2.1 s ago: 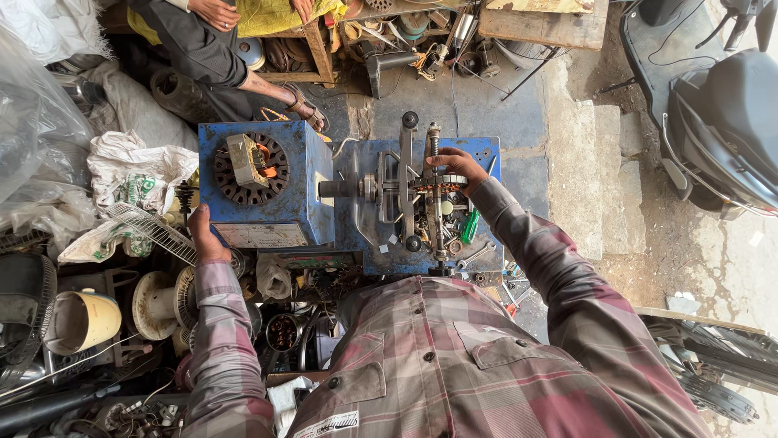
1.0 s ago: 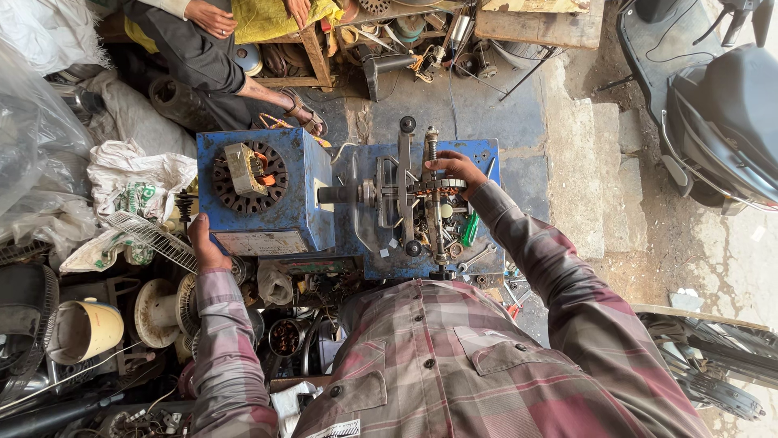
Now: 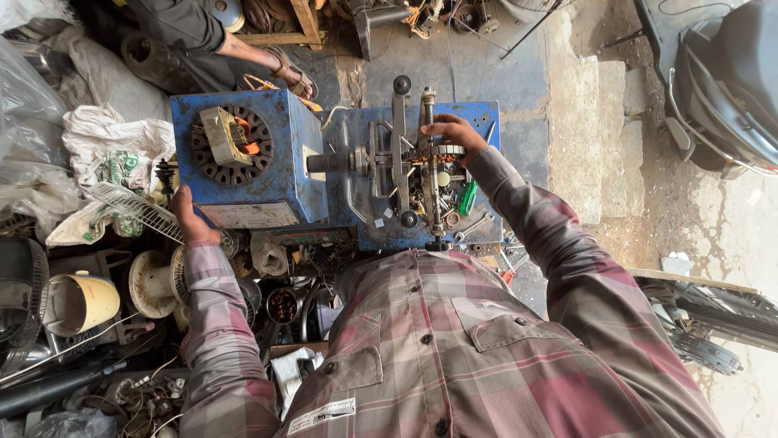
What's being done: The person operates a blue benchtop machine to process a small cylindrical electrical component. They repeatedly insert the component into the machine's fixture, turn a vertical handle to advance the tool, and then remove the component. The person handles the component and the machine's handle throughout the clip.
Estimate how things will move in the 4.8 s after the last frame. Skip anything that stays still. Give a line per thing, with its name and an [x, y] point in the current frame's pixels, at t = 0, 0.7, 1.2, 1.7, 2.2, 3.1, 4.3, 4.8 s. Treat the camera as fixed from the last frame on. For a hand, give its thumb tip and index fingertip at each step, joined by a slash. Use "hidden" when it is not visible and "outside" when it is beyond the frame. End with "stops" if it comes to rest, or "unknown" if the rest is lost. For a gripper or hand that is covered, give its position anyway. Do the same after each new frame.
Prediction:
round motor stator with copper windings: [439, 152] [439, 151] [438, 152] [439, 152] [439, 153] [439, 150] [458, 163] [463, 156]
left hand: [183, 186]/[182, 182] [179, 184]/[188, 174] [178, 186]/[183, 178] [180, 185]/[183, 178] [181, 189]/[180, 184] [178, 180]/[182, 170] [427, 212]/[455, 216] [459, 203]/[476, 189]
right hand: [425, 131]/[427, 118] [428, 131]/[431, 119] [427, 132]/[427, 121] [427, 131]/[426, 120] [427, 132]/[429, 120] [423, 130]/[424, 120] [430, 163]/[459, 150] [465, 159]/[478, 176]

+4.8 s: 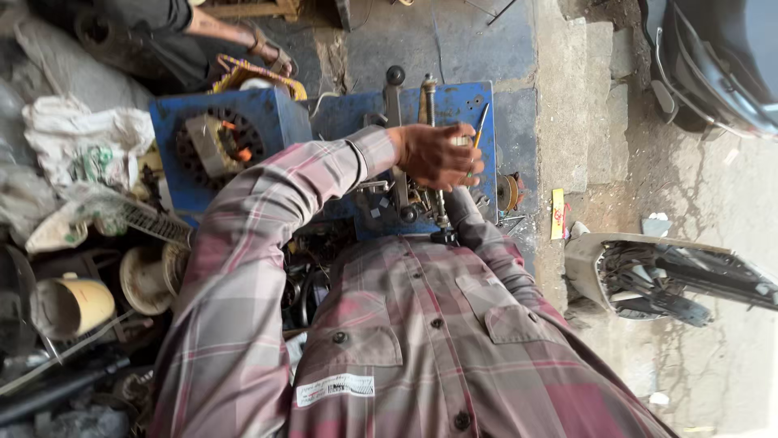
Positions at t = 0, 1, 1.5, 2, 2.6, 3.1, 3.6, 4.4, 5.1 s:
round motor stator with copper windings: [457, 141] [452, 142] [452, 158] [445, 166] [448, 157] [453, 143] [459, 136] [451, 131] [452, 126]
left hand: [456, 191]/[472, 176] [410, 126]/[402, 135] [442, 181]/[435, 183] [451, 170]/[440, 178] [436, 199]/[432, 202] [436, 133]/[427, 133] [446, 119]/[439, 118] [441, 107]/[427, 101] [442, 103]/[427, 98]
right hand: [459, 143]/[473, 160] [436, 152]/[446, 134] [455, 167]/[463, 143] [451, 170]/[456, 146] [445, 179]/[448, 163] [434, 177]/[444, 152] [437, 175]/[449, 148] [453, 146]/[453, 130] [451, 137]/[448, 120]

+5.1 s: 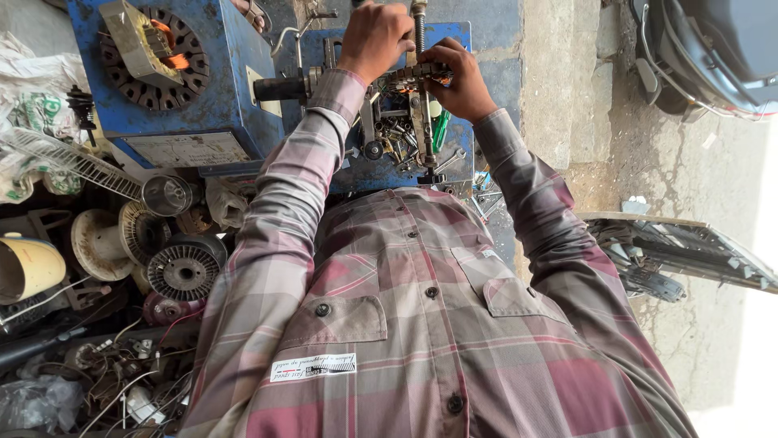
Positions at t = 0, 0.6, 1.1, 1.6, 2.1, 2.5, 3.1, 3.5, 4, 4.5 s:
round motor stator with copper windings: [428, 73] [428, 74] [421, 77] [431, 87] [415, 89] [408, 94] [408, 89] [412, 78] [410, 76] [415, 71]
left hand: [417, 45]/[400, 38] [408, 35]/[402, 20] [405, 6]/[397, 15] unknown
right hand: [425, 82]/[422, 61] [345, 144]/[343, 125] [436, 69]/[438, 70] [430, 91]/[438, 87] [416, 80]/[406, 84] [409, 85]/[398, 89] [408, 81]/[399, 86] [409, 63]/[405, 69] [405, 62]/[400, 68] [437, 30]/[416, 40]

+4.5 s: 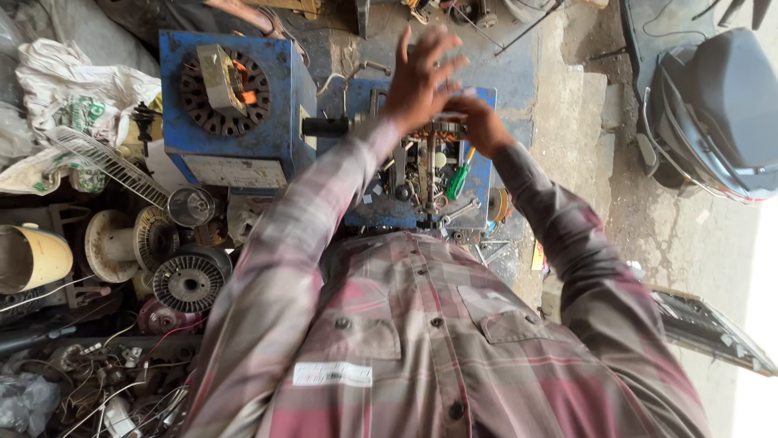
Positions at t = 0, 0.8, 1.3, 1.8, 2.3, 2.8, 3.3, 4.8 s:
round motor stator with copper windings: [442, 124] [433, 138] [432, 134] [432, 130] [432, 130] [431, 131] [431, 130] [430, 137]
left hand: [457, 90]/[460, 71] [115, 125]/[134, 117] [182, 213]/[164, 212] [359, 172]/[355, 175] [335, 202]/[336, 209] [330, 208]/[328, 211] [140, 168]/[140, 162] [156, 129]/[162, 130]
right hand: [468, 93]/[447, 98] [439, 129]/[438, 125] [437, 123]/[452, 123] [438, 101]/[435, 113] [414, 109]/[427, 98] [414, 109]/[422, 99] [415, 111]/[423, 96] [416, 116]/[416, 99]

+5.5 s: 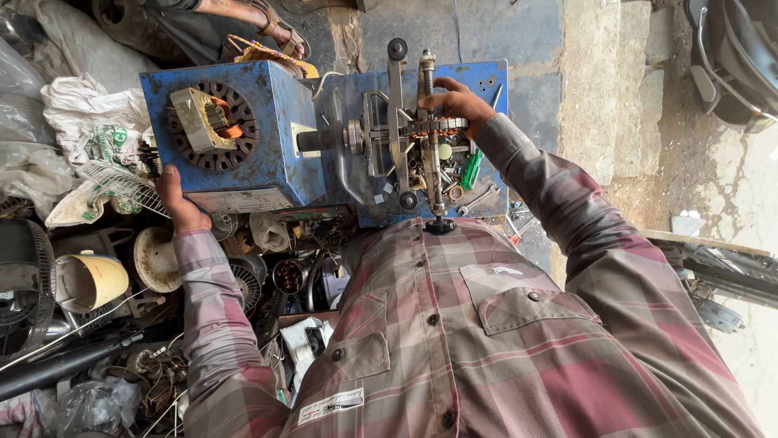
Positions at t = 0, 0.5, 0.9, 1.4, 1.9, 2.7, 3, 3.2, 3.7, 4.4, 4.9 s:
round motor stator with copper windings: [440, 125] [439, 127] [440, 126] [441, 125] [441, 124] [438, 123] [439, 123] [440, 124] [431, 123] stops
left hand: [169, 165]/[165, 161] [165, 166]/[164, 160] [169, 165]/[165, 161] [169, 164]/[166, 160] [169, 162]/[172, 163] [183, 163]/[194, 163] [185, 157]/[197, 172] [187, 164]/[197, 163] [178, 159]/[186, 147] [171, 151]/[184, 149] [171, 152]/[183, 141]

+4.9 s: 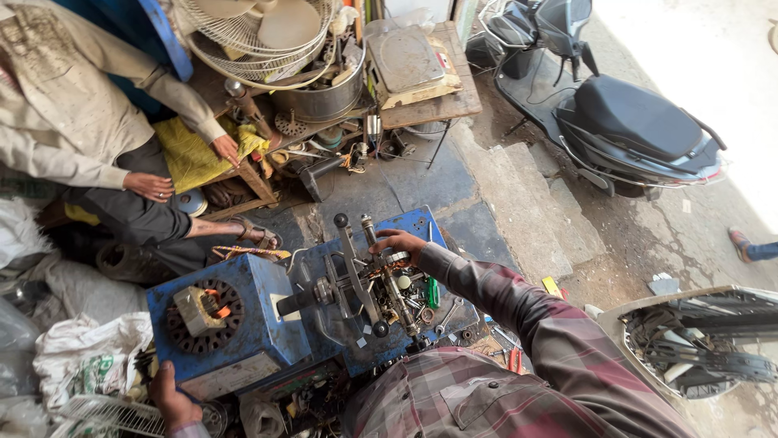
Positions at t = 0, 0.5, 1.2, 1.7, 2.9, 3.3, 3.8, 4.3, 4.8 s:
left hand: [162, 357]/[173, 345] [172, 352]/[181, 346] [172, 355]/[184, 360] [171, 357]/[178, 350] [171, 359]/[181, 358] [171, 358]/[181, 358] [170, 358]/[183, 362] [169, 358]/[182, 364] [168, 358]/[179, 370]

